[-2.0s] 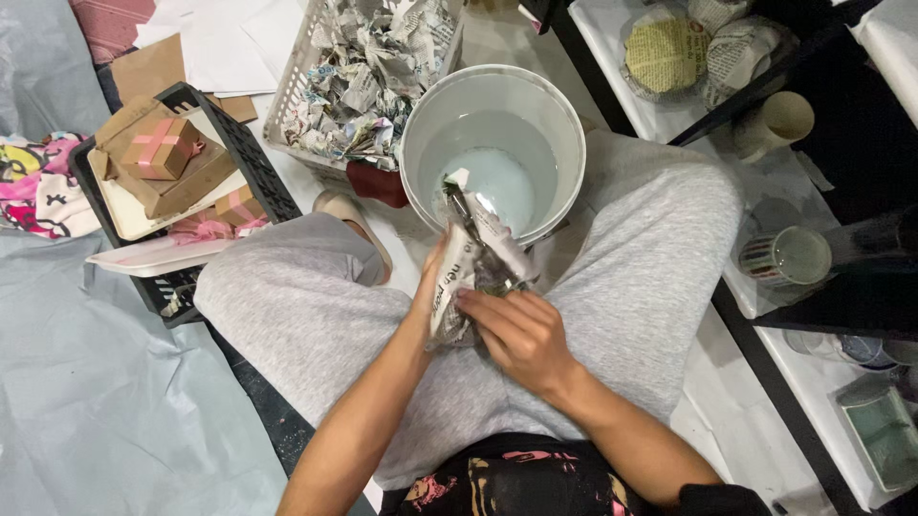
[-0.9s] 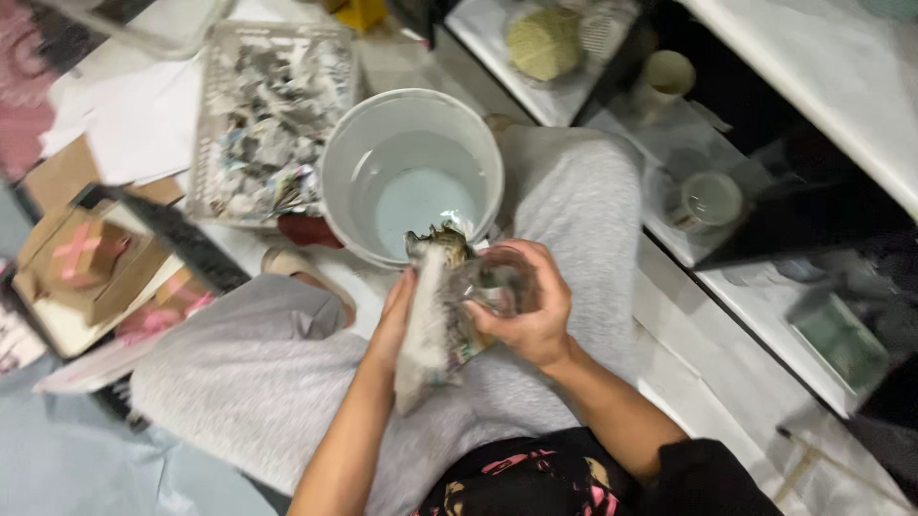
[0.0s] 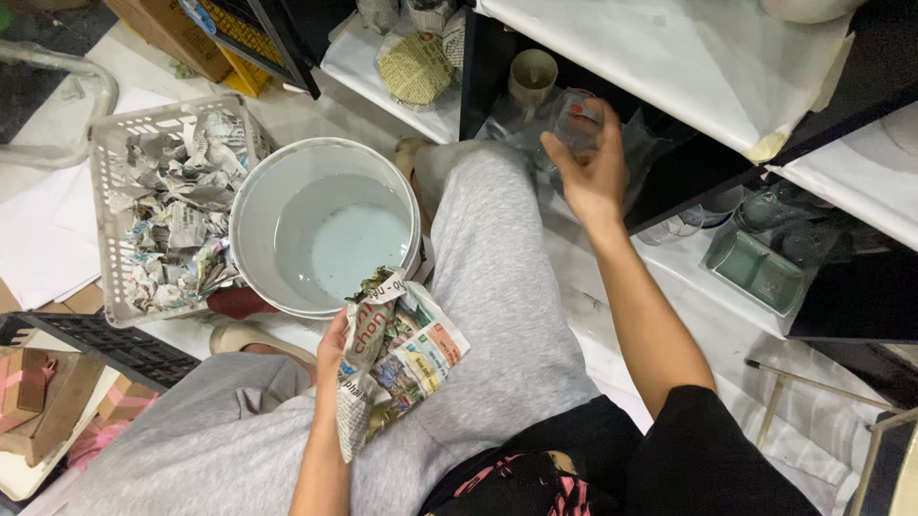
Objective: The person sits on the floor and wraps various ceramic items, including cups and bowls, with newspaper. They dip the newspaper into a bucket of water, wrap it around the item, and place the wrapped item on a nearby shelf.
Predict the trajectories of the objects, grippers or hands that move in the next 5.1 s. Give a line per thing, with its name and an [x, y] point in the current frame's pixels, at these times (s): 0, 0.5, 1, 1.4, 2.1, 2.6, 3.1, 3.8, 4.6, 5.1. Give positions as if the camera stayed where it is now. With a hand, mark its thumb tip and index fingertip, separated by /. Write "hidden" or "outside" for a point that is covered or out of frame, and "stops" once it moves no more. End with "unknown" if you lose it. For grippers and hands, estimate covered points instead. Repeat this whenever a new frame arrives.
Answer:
clear drinking glass: [571, 132] [581, 93] [579, 77] [547, 93] stops
newspaper sheet with red headline: [394, 355] [377, 348] [370, 335] [339, 310] [370, 263] [372, 298] [391, 327] [395, 277] [363, 289] [367, 304]
left hand: [358, 311]/[355, 290] [330, 314]/[329, 294] [348, 331]/[346, 321] [299, 314]/[289, 331] [316, 308]/[308, 288] [330, 341]/[313, 291] [344, 372]/[349, 310] [349, 345]/[351, 320] [298, 321]/[285, 290] [353, 311]/[355, 301]
right hand: [545, 139]/[593, 97] [556, 88]/[598, 66] [554, 87]/[608, 62] [391, 365]/[378, 279] [400, 297]/[399, 279] [420, 354]/[410, 339] [444, 384]/[419, 380] [449, 309]/[444, 289] [426, 307]/[420, 273] [425, 307]/[439, 224]

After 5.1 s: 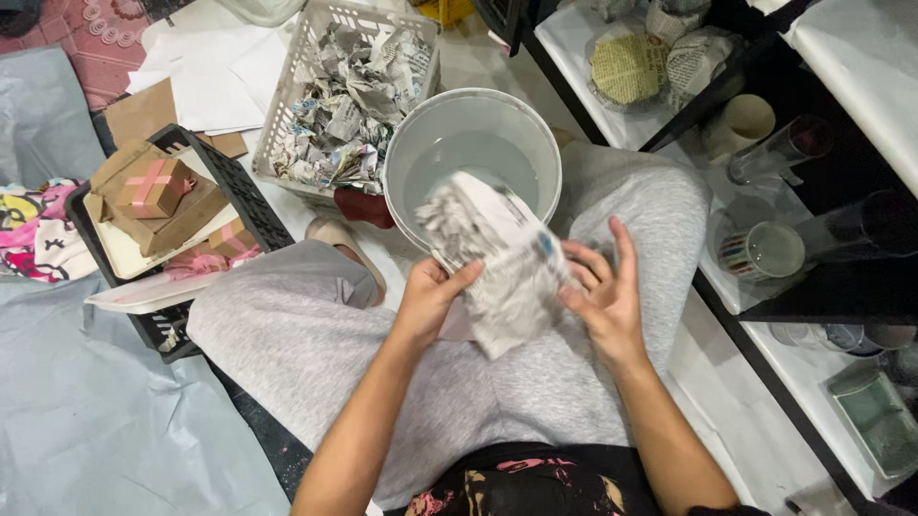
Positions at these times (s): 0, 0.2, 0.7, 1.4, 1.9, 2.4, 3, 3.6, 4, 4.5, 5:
newspaper sheet with red headline: [495, 265] [499, 294] [506, 285] [519, 314] [514, 307] [508, 326] [508, 301] [405, 191] [352, 148] [366, 133] [371, 141]
left hand: [475, 266]/[476, 258] [482, 290]/[478, 248] [495, 313]/[483, 241] [488, 320]/[489, 269] [490, 290]/[506, 302] [492, 322]/[505, 306] [506, 325]/[512, 278] [393, 199]/[391, 189] [340, 144]/[341, 130] [377, 149]/[380, 144] [376, 164]/[373, 144]
right hand: [556, 293]/[601, 225] [549, 306]/[572, 244] [534, 313]/[535, 264] [545, 293]/[546, 285] [526, 334]/[521, 299] [525, 326]/[519, 312] [523, 317]/[518, 284] [436, 194]/[432, 178] [422, 215]/[407, 193] [435, 216]/[418, 195] [442, 213]/[432, 188]

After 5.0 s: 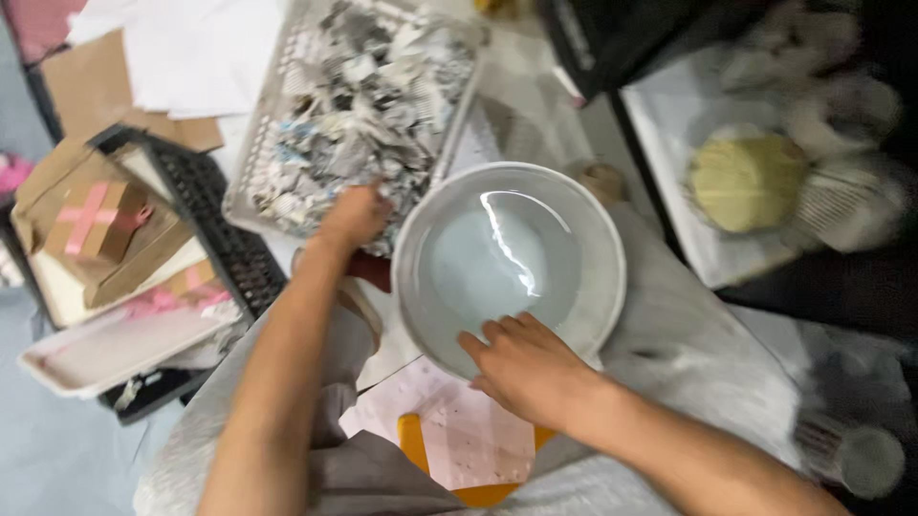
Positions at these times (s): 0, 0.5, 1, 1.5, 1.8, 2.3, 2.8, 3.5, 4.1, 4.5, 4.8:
striped ceramic mug: [853, 456] [853, 456] [853, 456] [853, 456] [857, 481] [881, 425] [897, 420] outside stops
left hand: [382, 212]/[379, 180] [358, 267]/[378, 270] [488, 327]/[503, 341] [512, 386]/[533, 398] [515, 388]/[537, 398] [514, 391]/[537, 398] [512, 395]/[537, 399] [509, 402]/[535, 406] outside outside outside/[535, 463]
right hand: [477, 388]/[464, 340] [577, 238]/[600, 197] [827, 501]/[822, 478] [845, 503]/[832, 491] [846, 475]/[786, 438] [863, 429]/[815, 391] [898, 431]/[849, 395] [891, 462]/[849, 431] outside outside outside

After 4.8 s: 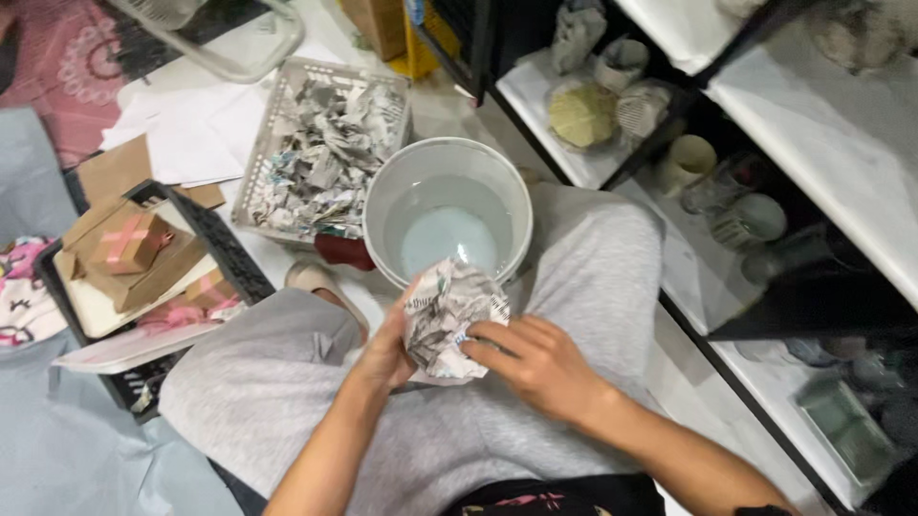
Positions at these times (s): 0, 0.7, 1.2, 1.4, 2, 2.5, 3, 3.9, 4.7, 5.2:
newspaper sheet with blue lettering: [453, 321] [437, 328] [445, 317] [462, 312] [447, 291] [451, 296] [442, 312] [457, 308] [475, 341] [475, 345]
small white bowl with colorful pattern: hidden hidden [438, 316] [443, 318] [435, 306] [443, 306] [434, 310] [433, 311] [450, 329] [462, 341]
left hand: [403, 310]/[446, 266] [415, 297]/[436, 280] [402, 293]/[430, 288] [408, 297]/[435, 292] [398, 288]/[417, 270] [399, 287]/[436, 276] [387, 283]/[436, 278] [384, 280]/[434, 277] [415, 288]/[469, 304] [416, 292]/[462, 304]
right hand: [495, 363]/[469, 339] [473, 374]/[470, 325] [484, 343]/[507, 267] [512, 300]/[518, 275] [494, 314]/[506, 290] [469, 345]/[472, 336] [427, 426]/[428, 408] [506, 355]/[491, 347] [439, 376]/[429, 344] [478, 333]/[482, 302]

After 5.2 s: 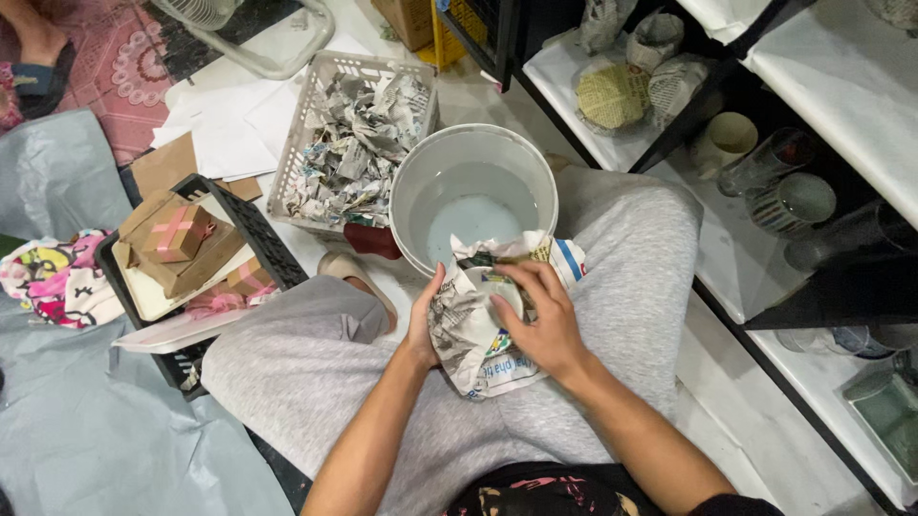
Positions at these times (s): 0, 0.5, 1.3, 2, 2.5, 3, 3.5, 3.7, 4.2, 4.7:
newspaper sheet with blue lettering: [495, 315] [490, 353] [529, 379] [538, 385] [536, 380] [505, 353] [508, 283] [510, 283] [497, 258] [489, 290]
small white bowl with colorful pattern: [482, 312] [497, 325] [650, 310] [753, 272] [767, 268] stops
left hand: [436, 266]/[482, 277] [456, 283]/[478, 279] [514, 318]/[526, 309] [509, 325]/[521, 319] [497, 319]/[507, 312] [468, 319]/[481, 296] [480, 297]/[487, 270] [466, 297]/[456, 259] [447, 281]/[437, 239] [464, 287]/[449, 253]
right hand: [497, 302]/[501, 272] [531, 303]/[532, 286] [684, 302]/[675, 313] [734, 289]/[730, 289] [734, 299]/[738, 291] [527, 348]/[513, 265] [537, 261]/[543, 244] [536, 263]/[543, 245] [523, 274]/[533, 246] [505, 317]/[498, 288]

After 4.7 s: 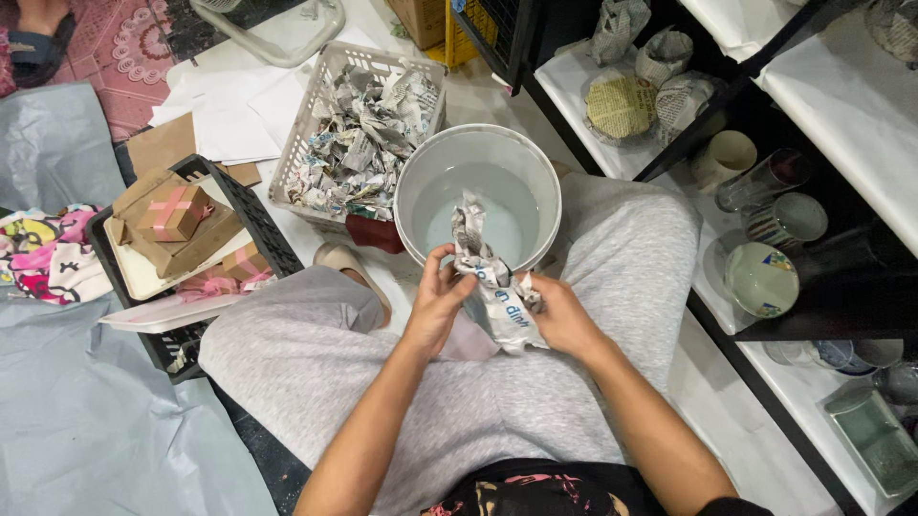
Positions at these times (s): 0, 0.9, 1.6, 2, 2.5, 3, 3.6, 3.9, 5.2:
newspaper sheet with blue lettering: [495, 284] [513, 283] [505, 296] [478, 302] [458, 287] [415, 204] hidden hidden hidden
left hand: [472, 278]/[458, 244] [506, 307]/[490, 278] [490, 289]/[497, 269] [471, 274]/[479, 259] [472, 288]/[434, 228] [369, 176]/[362, 139] [312, 115]/[310, 75] [304, 105]/[287, 67] [445, 209]/[440, 186]
right hand: [509, 311]/[504, 282] [529, 285]/[524, 252] [529, 291]/[521, 263] [511, 312]/[485, 284] [463, 336]/[458, 270] [427, 206]/[398, 179] [347, 171]/[335, 167] [340, 183]/[332, 178] [514, 119]/[521, 114]

